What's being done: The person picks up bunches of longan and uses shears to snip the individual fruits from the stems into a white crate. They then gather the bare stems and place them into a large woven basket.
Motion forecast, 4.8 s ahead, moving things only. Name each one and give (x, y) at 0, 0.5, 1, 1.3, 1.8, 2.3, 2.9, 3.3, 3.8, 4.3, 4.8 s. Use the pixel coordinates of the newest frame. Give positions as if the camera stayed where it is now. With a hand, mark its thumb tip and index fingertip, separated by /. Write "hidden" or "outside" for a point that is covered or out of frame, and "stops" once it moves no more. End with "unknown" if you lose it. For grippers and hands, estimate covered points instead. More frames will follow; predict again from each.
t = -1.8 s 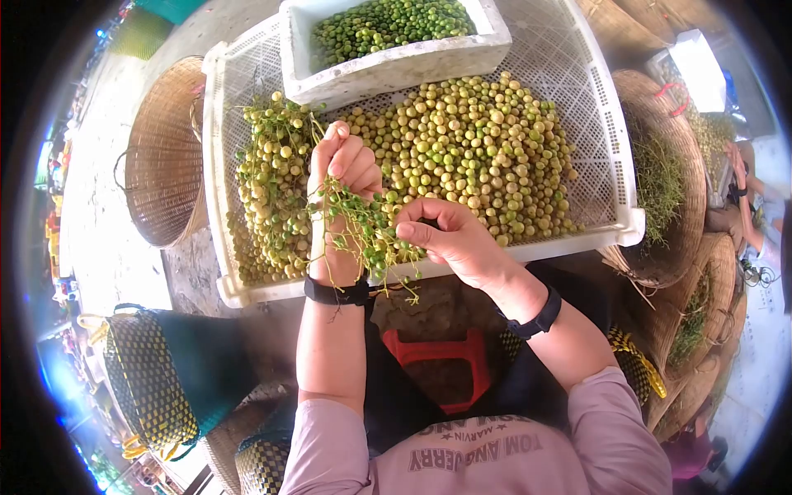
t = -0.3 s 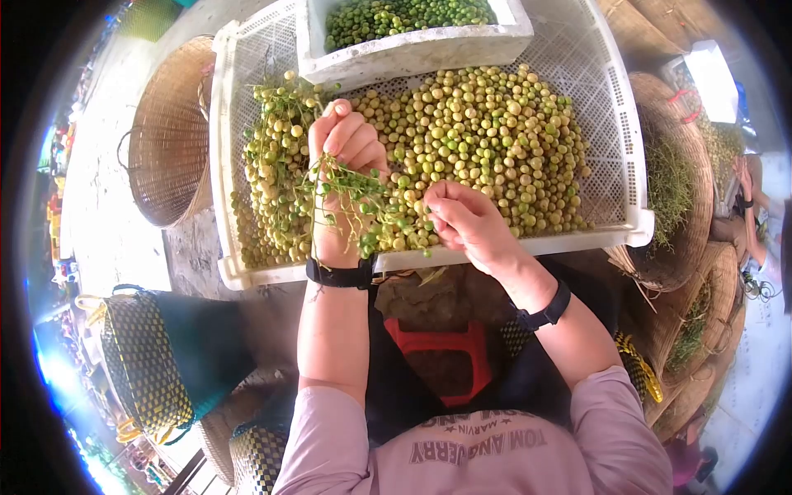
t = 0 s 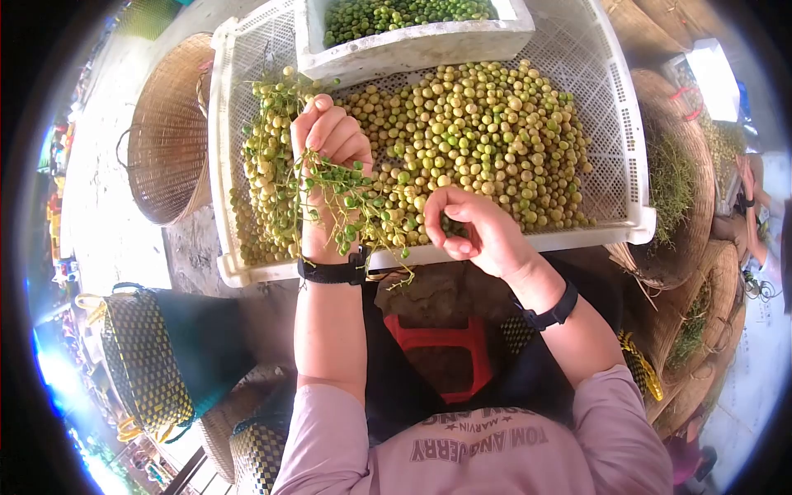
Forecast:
bunch of green longan stems with small fruits: (339, 188) (341, 178) (346, 178) (376, 193) (369, 189) (377, 189) (341, 175) (331, 170) (372, 164) stops
left hand: (313, 106)/(321, 105) (312, 102)/(319, 104) (313, 101)/(321, 105) (361, 102)/(362, 120) (349, 101)/(359, 107) (361, 101)/(371, 110) (306, 107)/(313, 109) (294, 112)/(298, 121) (327, 111)/(336, 118) (319, 110)/(329, 114) (320, 109)/(328, 114)
right hand: (448, 200)/(439, 221) (450, 202)/(436, 221) (458, 199)/(444, 208) (426, 214)/(427, 219) (434, 201)/(422, 207) (428, 198)/(415, 207) (426, 213)/(413, 241) (437, 205)/(427, 226) (405, 196)/(400, 202) (399, 205)/(394, 213) (406, 200)/(397, 215)

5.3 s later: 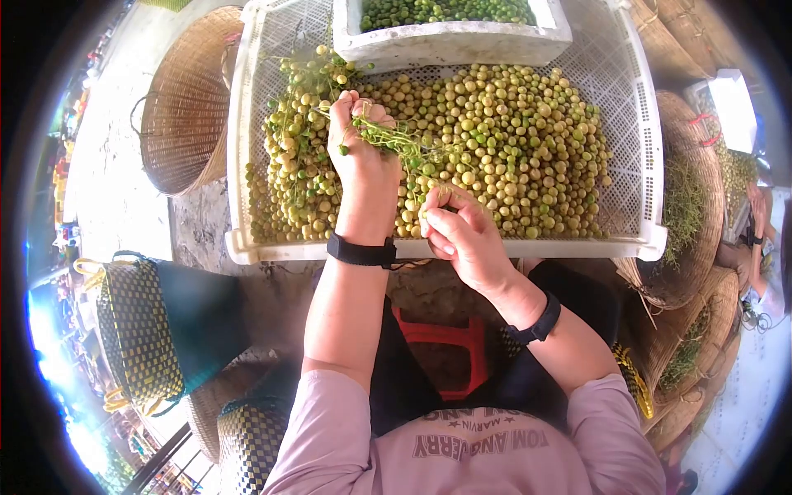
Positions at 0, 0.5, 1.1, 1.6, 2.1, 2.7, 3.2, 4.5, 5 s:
bunch of green longan stems with small fruits: (392, 141) (390, 139) (399, 180) (413, 227) (378, 224) (325, 140) (378, 200) (497, 344) (560, 358)
left hand: (344, 92)/(353, 95) (342, 93)/(350, 95) (411, 112)/(418, 118) (458, 190)/(459, 184) (411, 169)/(414, 170) (344, 123)/(338, 125) (379, 124)/(399, 137) (568, 262)/(578, 259) (572, 269)/(588, 291)
right hand: (432, 210)/(425, 211) (425, 212)/(418, 218) (517, 173)/(486, 203) (482, 181)/(462, 214) (433, 156)/(421, 196) (360, 109)/(362, 138) outside (611, 262)/(616, 265) (691, 263)/(695, 265)

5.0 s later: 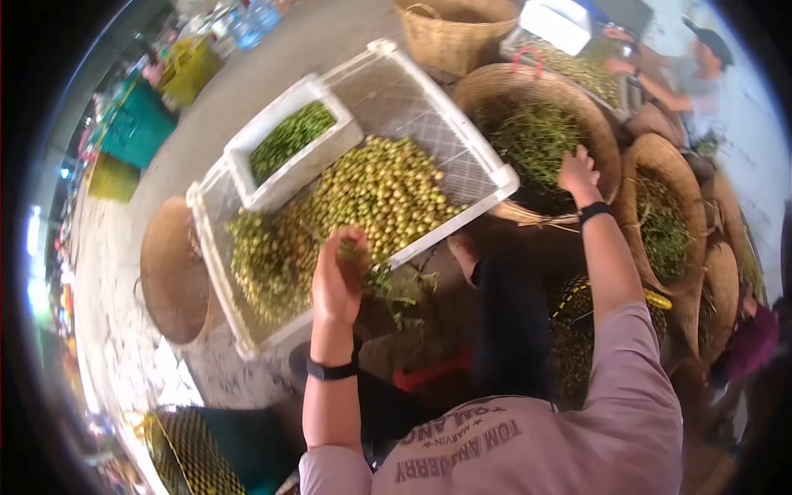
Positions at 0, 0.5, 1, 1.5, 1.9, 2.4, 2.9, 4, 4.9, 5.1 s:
bunch of green longan stems with small fruits: (381, 280) (311, 246) (296, 229) (304, 219) (307, 224) (307, 224) (307, 231) (319, 237) stops
left hand: (331, 232)/(354, 236) (286, 224)/(291, 223) (282, 220)/(284, 214) (288, 210)/(288, 204) (290, 212)/(297, 217) (293, 214)/(297, 214) (288, 209)/(298, 218) (309, 207)/(315, 218) (298, 204)/(308, 217) (304, 204)/(314, 220)
right hand: (561, 165)/(569, 162) (348, 238)/(351, 220) (315, 205)/(317, 203) (320, 211)/(323, 209) (316, 240)/(310, 233) (322, 223)/(324, 215) (337, 185)/(330, 189) (332, 203)/(335, 214) (322, 221)/(325, 229) (325, 210)/(328, 220)

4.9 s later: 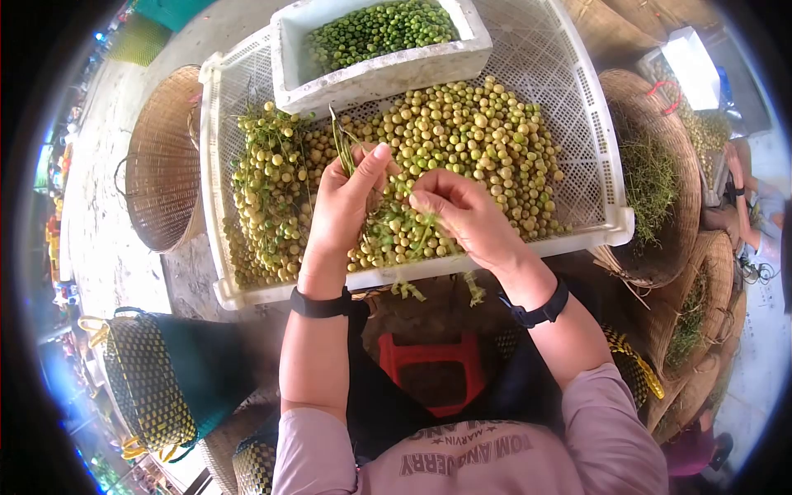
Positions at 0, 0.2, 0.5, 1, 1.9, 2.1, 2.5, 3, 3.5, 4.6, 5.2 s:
bunch of green longan stems with small fruits: (394, 210) (399, 208) (392, 203) (391, 201) (357, 181) (349, 177) (374, 181) (355, 175) (374, 177) (376, 177) (369, 168)
left hand: (381, 145)/(388, 172) (391, 149)/(396, 178) (369, 143)/(380, 168) (383, 145)/(389, 169) (327, 135)/(330, 148) (329, 133)/(334, 143) (357, 137)/(359, 146) (326, 131)/(344, 145) (350, 139)/(361, 148) (349, 136)/(362, 138) (341, 133)/(350, 151)
right hand: (417, 195)/(413, 206) (428, 178)/(423, 192) (447, 164)/(429, 181) (420, 195)/(411, 194) (435, 177)/(423, 188) (468, 152)/(453, 155) (436, 172)/(424, 180) (431, 187)/(415, 193) (429, 172)/(416, 171) (413, 189)/(416, 174) (459, 177)/(443, 164)

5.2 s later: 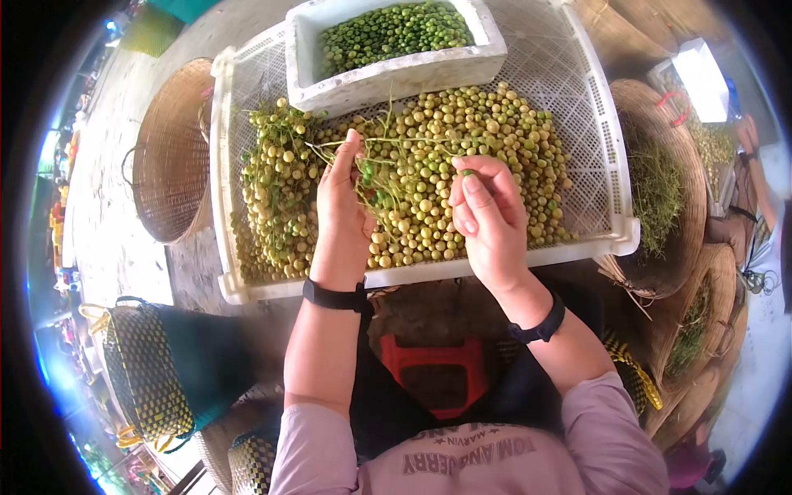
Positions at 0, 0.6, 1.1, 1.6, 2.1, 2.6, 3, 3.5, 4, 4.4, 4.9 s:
bunch of green longan stems with small fruits: (381, 170) (392, 177) (370, 169) (394, 189) (387, 190) (383, 174) (412, 162) (400, 160) (423, 162) (411, 164) (422, 165)
left hand: (354, 134)/(362, 151) (368, 136)/(378, 142) (354, 133)/(360, 151) (386, 139)/(396, 160) (372, 138)/(388, 143) (361, 132)/(366, 150) (392, 144)/(397, 141) (384, 145)/(385, 141) (409, 154)/(409, 149) (387, 143)/(391, 141) (395, 148)/(400, 144)
right hand: (470, 182)/(455, 169) (423, 194)/(421, 205) (444, 196)/(432, 197) (438, 182)/(429, 199) (407, 212)/(421, 209) (408, 204)/(410, 208) (430, 186)/(427, 197) (483, 150)/(472, 170) (439, 179)/(439, 186) (475, 159)/(466, 172) (482, 153)/(468, 164)

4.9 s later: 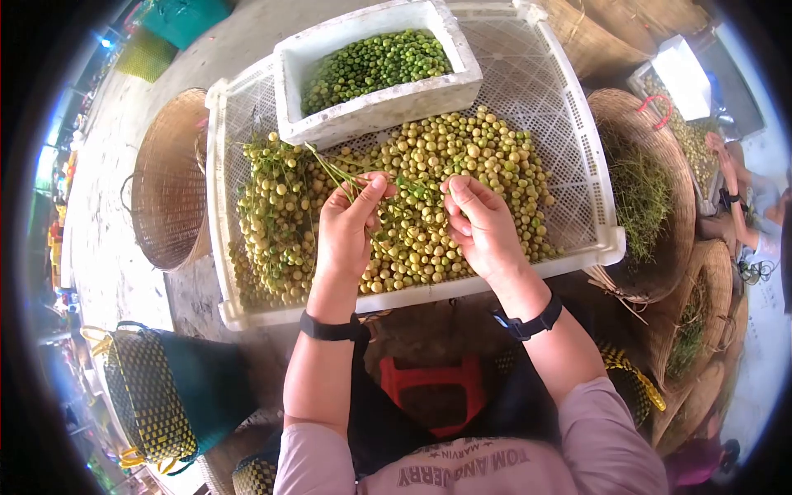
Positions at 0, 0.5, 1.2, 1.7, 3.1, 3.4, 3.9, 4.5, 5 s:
bunch of green longan stems with small fruits: (403, 196) (401, 196) (410, 199) (414, 195) (412, 204) (414, 195) (386, 182) (390, 186) (400, 197)
left hand: (378, 181)/(383, 177) (379, 178)/(385, 175) (395, 183)/(394, 178) (400, 187)/(400, 182) (395, 187)/(403, 186) (401, 185)/(403, 187) (345, 178)/(361, 173) (357, 180)/(375, 178) (371, 175)/(377, 180)
right hand: (458, 181)/(446, 192) (445, 194)/(437, 191) (455, 191)/(444, 202) (465, 188)/(449, 193) (433, 203)/(425, 205) (439, 197)/(433, 205) (427, 207)/(419, 220) (423, 216)/(422, 226) (443, 195)/(435, 199)

